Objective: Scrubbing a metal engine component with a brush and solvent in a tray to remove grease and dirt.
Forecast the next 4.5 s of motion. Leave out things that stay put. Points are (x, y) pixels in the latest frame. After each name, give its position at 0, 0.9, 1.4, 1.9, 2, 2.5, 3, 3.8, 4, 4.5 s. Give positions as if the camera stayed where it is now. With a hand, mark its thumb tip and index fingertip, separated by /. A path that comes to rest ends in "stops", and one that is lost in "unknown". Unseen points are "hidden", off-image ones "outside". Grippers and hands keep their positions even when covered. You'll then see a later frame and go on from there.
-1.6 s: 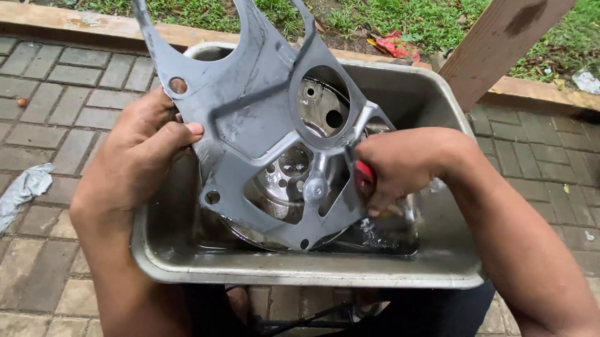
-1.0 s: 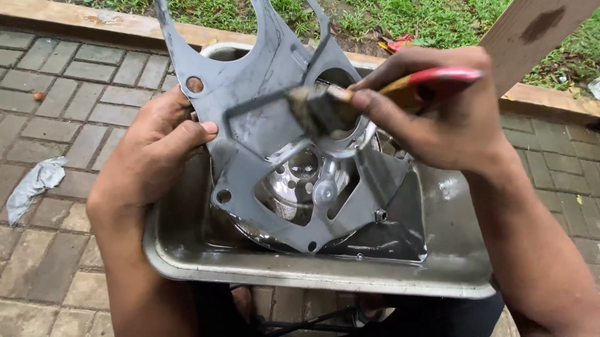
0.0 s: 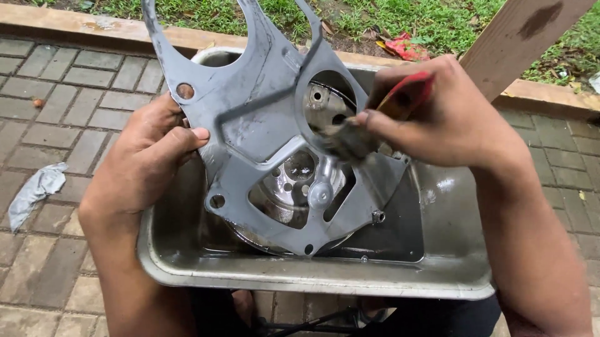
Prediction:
paintbrush with red and yellow handle: (377, 114) (387, 93) (367, 127) (383, 114) (383, 117) (392, 113) (391, 111) (353, 88) (366, 74) (394, 44)
right hand: (356, 116)/(376, 130) (376, 93)/(404, 104) (360, 144)/(364, 147) (395, 129)/(374, 128) (392, 128)/(367, 123) (410, 117)/(402, 133) (400, 112)/(386, 126) (335, 106)/(335, 95) (356, 90)/(351, 74) (367, 51)/(377, 44)

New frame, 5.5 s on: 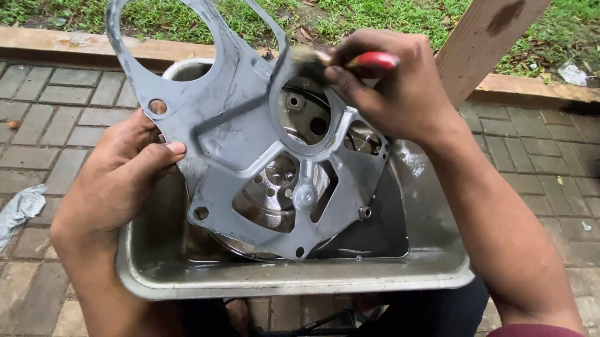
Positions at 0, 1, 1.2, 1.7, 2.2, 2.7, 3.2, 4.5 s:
paintbrush with red and yellow handle: (339, 62) (331, 73) (315, 88) (270, 105) (302, 144) (382, 151) (352, 219) (375, 232)
left hand: (181, 146)/(200, 122) (183, 145)/(197, 123) (183, 146)/(199, 121) (186, 147)/(197, 134) (186, 144)/(200, 121) (181, 144)/(197, 127) (183, 143)/(198, 120) (181, 142)/(199, 117)
right hand: (326, 76)/(331, 66) (323, 87)/(320, 84) (298, 115)/(301, 89) (267, 130)/(261, 120) (288, 165)/(275, 150) (358, 165)/(400, 164) (339, 249)/(341, 235) (379, 259)/(352, 235)

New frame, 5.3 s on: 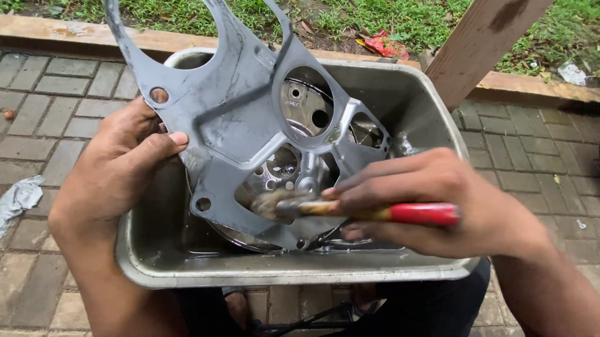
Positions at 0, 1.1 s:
paintbrush with red and yellow handle: (354, 210) (372, 179)
left hand: (184, 134)/(200, 109) (183, 148)/(188, 123)
right hand: (351, 242)/(335, 214) (355, 120)/(363, 83)

